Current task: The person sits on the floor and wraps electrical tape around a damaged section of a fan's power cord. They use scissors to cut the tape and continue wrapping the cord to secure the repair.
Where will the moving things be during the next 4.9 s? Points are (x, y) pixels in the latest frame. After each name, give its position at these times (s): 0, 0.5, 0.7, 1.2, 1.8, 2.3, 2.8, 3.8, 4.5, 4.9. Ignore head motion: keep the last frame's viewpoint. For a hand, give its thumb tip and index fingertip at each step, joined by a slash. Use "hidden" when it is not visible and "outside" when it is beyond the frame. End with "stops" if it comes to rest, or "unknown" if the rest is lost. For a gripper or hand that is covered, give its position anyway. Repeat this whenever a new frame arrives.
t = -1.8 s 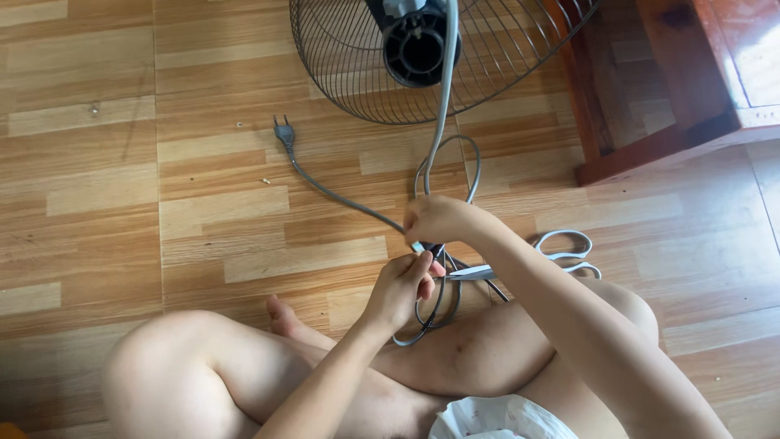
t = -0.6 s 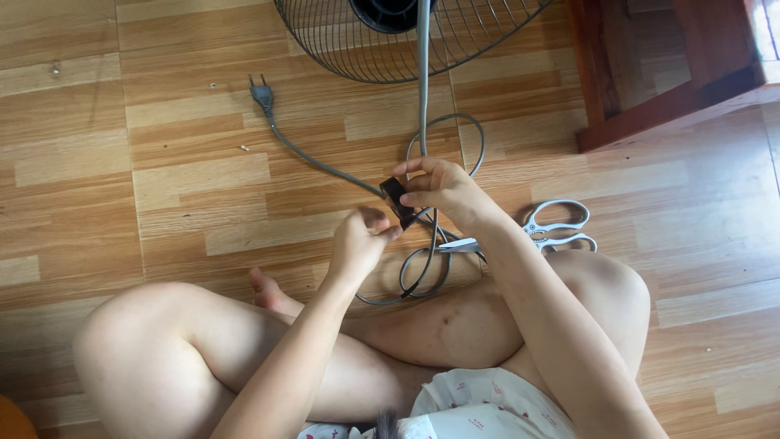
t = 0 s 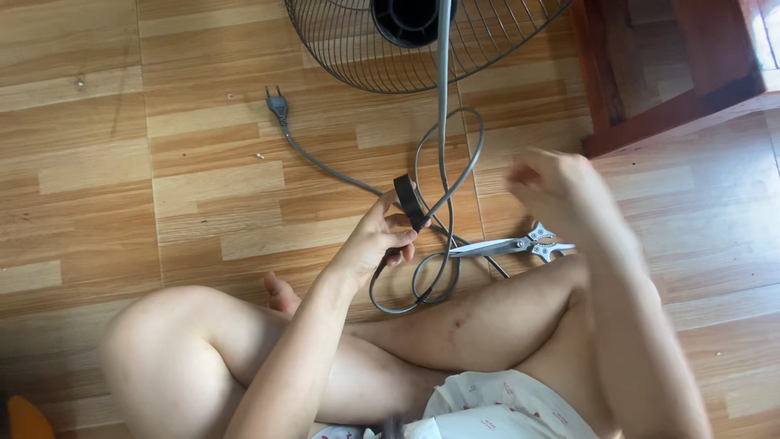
black electrical tape roll: (408, 200) (396, 194) (391, 190) (358, 175) (325, 170) (322, 169) (327, 179) (332, 166) stops
grey-handled scissors: (524, 244) (521, 247) (521, 244) (563, 206) (479, 162) (443, 142) (433, 141) (538, 167) (514, 224) (514, 224)
grey fan power cord: (428, 217) (415, 211) (417, 205) (386, 191) (361, 188) (354, 192) (356, 209) (349, 203) (378, 192) (454, 235)
left hand: (414, 235)/(409, 188) (410, 230)/(404, 177) (395, 227)/(395, 181) (383, 227)/(365, 152) (351, 231)/(339, 146) (345, 227)/(336, 146) (345, 240)/(343, 153) (338, 228)/(337, 198) (358, 210)/(360, 207) (428, 271)/(435, 264)
right hand: (516, 189)/(515, 177) (551, 256)/(545, 223) (555, 257)/(547, 224) (589, 221)/(593, 195) (532, 198)/(537, 117) (507, 173)/(526, 110) (504, 161)/(505, 98) (565, 190)/(568, 176) (459, 214)/(464, 213) (444, 243)/(437, 235)

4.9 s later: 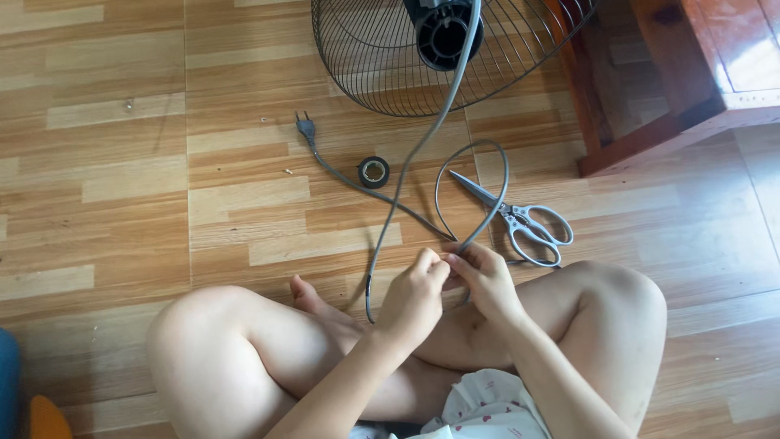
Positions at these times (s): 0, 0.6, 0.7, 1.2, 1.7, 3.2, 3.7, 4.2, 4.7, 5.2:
black electrical tape roll: (373, 172) (373, 172) (373, 172) (373, 172) (373, 172) (373, 172) (373, 172) (373, 172) (358, 173) (390, 261)
grey fan power cord: (461, 249) (450, 265) (446, 251) (352, 204) (443, 182) (416, 204) (388, 193) (353, 222) (349, 223) (400, 223)
left hand: (439, 279)/(445, 273) (444, 229)/(457, 203) (449, 217)/(470, 204) (261, 237)/(332, 272) (324, 237)/(335, 195) (263, 219)/(276, 223) (290, 213)/(299, 220) (278, 215)/(286, 221) (308, 222)/(310, 226) (362, 235)/(362, 234)
right hand: (451, 257)/(444, 251) (427, 300)/(436, 265) (420, 306)/(428, 271) (410, 212)/(402, 217) (548, 194)/(542, 169) (737, 170)/(761, 188) (543, 264)/(506, 216) (396, 202)/(385, 210) (373, 169)/(375, 150) (414, 279)/(425, 255)

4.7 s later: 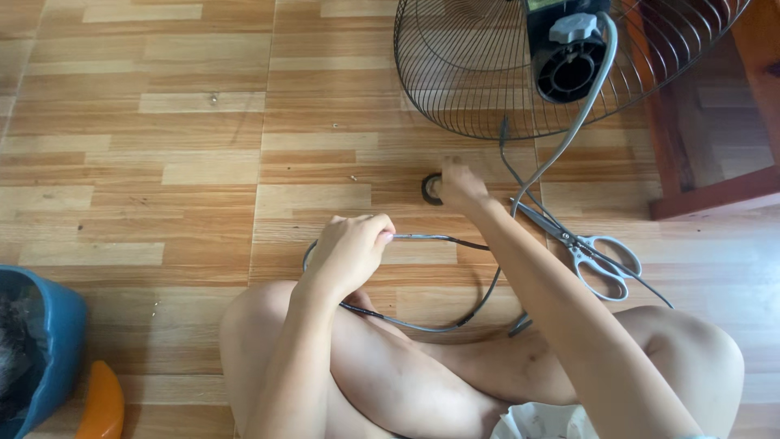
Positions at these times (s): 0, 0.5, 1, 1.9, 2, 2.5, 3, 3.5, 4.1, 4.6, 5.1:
black electrical tape roll: (434, 188) (518, 294) (542, 297) (531, 285) (529, 285) (534, 283) (533, 269) (517, 263) (540, 268) (513, 289) (500, 252)
grey fan power cord: (429, 238) (489, 245) (516, 254) (518, 263) (518, 263) (518, 259) (512, 254) (507, 252) (512, 272) (521, 270) (505, 265)
left hand: (389, 233)/(388, 237) (450, 252)/(448, 251) (480, 260)/(487, 255) (488, 274)/(481, 271) (489, 271)/(478, 274) (486, 268)/(476, 273) (483, 267)/(470, 271) (476, 266)/(467, 272) (477, 263)/(469, 273) (486, 264)/(479, 270) (480, 265)/(467, 271)
right hand: (440, 185)/(444, 166) (497, 304)/(507, 280) (506, 298)/(503, 288) (496, 295)/(492, 290) (493, 296)/(489, 291) (489, 293)/(486, 289) (484, 283)/(479, 279) (475, 278)/(472, 271) (515, 292)/(486, 272) (464, 246)/(476, 265) (470, 228)/(475, 222)

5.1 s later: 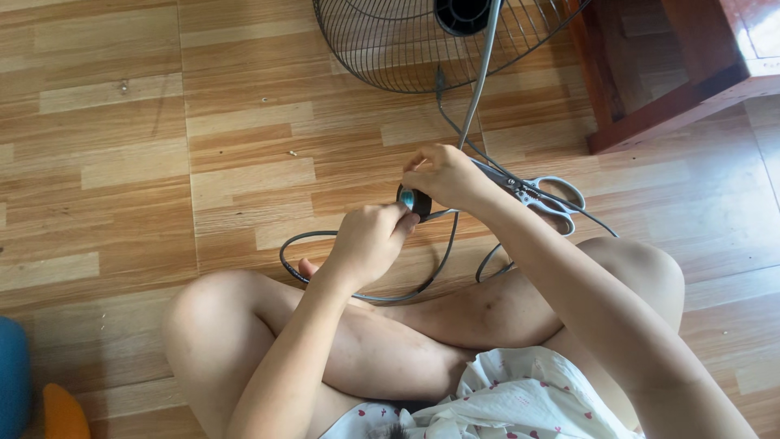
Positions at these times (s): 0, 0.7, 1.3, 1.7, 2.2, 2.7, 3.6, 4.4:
black electrical tape roll: (414, 201) (433, 179) (450, 239) (429, 230) (428, 252) (415, 188) (439, 231) (430, 213)
grey fan power cord: (441, 213) (443, 207) (446, 206) (451, 219) (448, 228) (428, 211) (455, 206) (454, 198)
left hand: (415, 217)/(405, 226) (413, 212)/(409, 233) (404, 199)/(410, 223) (427, 231)/(415, 235) (429, 237)/(417, 240) (413, 229)/(410, 236) (419, 211)/(424, 226) (418, 212)/(421, 219)
right hand: (405, 181)/(410, 175) (442, 158)/(459, 152) (449, 260)/(476, 226) (435, 266)/(442, 234) (405, 225)/(406, 223) (410, 185)/(416, 155) (437, 258)/(450, 230) (479, 215)/(481, 201)

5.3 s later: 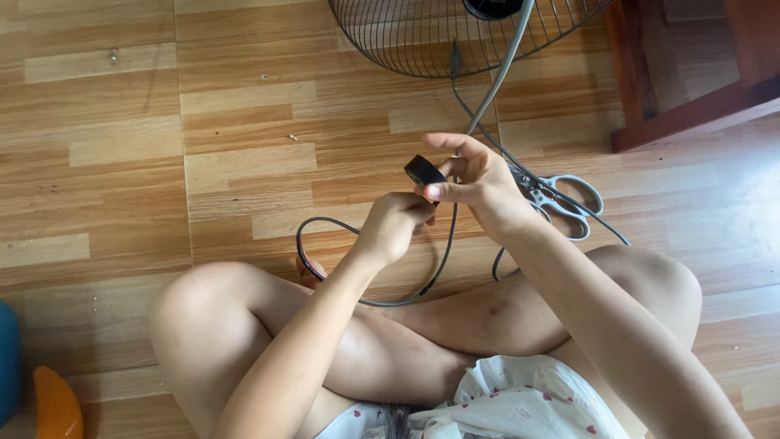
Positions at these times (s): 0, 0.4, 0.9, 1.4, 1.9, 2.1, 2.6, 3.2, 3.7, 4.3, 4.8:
black electrical tape roll: (425, 174) (442, 211) (425, 191) (435, 210) (436, 214) (419, 197) (427, 193) (437, 213) (446, 229) (426, 202) (471, 218)
grey fan power cord: (453, 213) (462, 183) (461, 188) (453, 185) (459, 211) (449, 215) (438, 236) (462, 198) (465, 205) (455, 211) (439, 214)
left hand: (428, 202)/(432, 217) (420, 189)/(423, 204) (431, 207)/(431, 225) (426, 205)/(427, 221) (430, 223)/(431, 234) (425, 217)/(424, 234) (425, 212)/(429, 226) (427, 207)/(425, 228) (430, 214)/(432, 232) (443, 222)/(428, 235) (428, 209)/(418, 233)
right hand: (429, 190)/(427, 141) (436, 247)/(460, 214) (468, 209)/(441, 193) (459, 217)/(451, 216) (416, 201)/(417, 200) (416, 183)/(417, 168) (432, 211)/(436, 175) (454, 232)/(447, 224) (481, 221)/(477, 227) (423, 196)/(417, 182) (471, 233)/(480, 201)

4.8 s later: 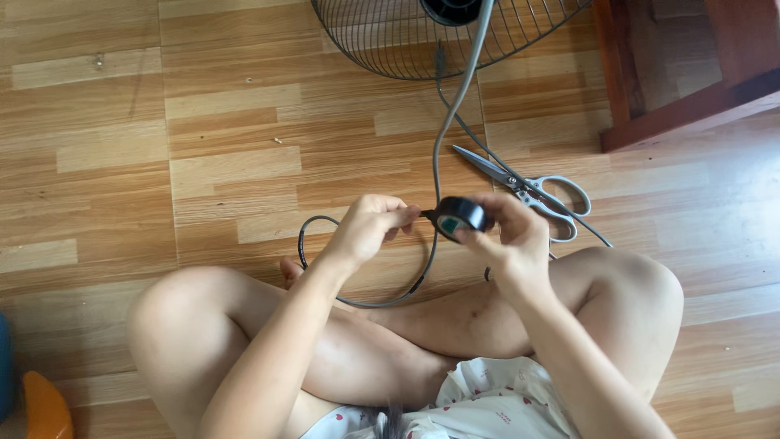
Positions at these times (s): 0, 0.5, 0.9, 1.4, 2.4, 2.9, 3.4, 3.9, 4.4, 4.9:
black electrical tape roll: (461, 218) (418, 226) (416, 234) (417, 246) (440, 243) (430, 221) (414, 215) (440, 225) (425, 201) (419, 238)
grey fan power cord: (429, 215) (442, 215) (438, 222) (431, 237) (441, 216) (448, 223) (446, 229) (422, 214) (452, 217) (446, 232)
left hand: (418, 209)/(408, 234) (408, 223)/(402, 246) (409, 236)/(396, 237) (410, 247)/(401, 250) (407, 217)/(408, 234) (411, 232)/(409, 246) (411, 239)/(405, 246) (413, 212)/(416, 232) (419, 217)/(417, 240) (409, 242)/(405, 255)
right hand: (460, 234)/(469, 201) (415, 262)/(426, 228) (443, 249)/(438, 233) (405, 242)/(420, 258) (428, 253)/(454, 231) (429, 191)/(437, 201) (411, 195)/(405, 200) (432, 249)/(454, 202) (413, 263)/(424, 234) (395, 218)/(403, 224)

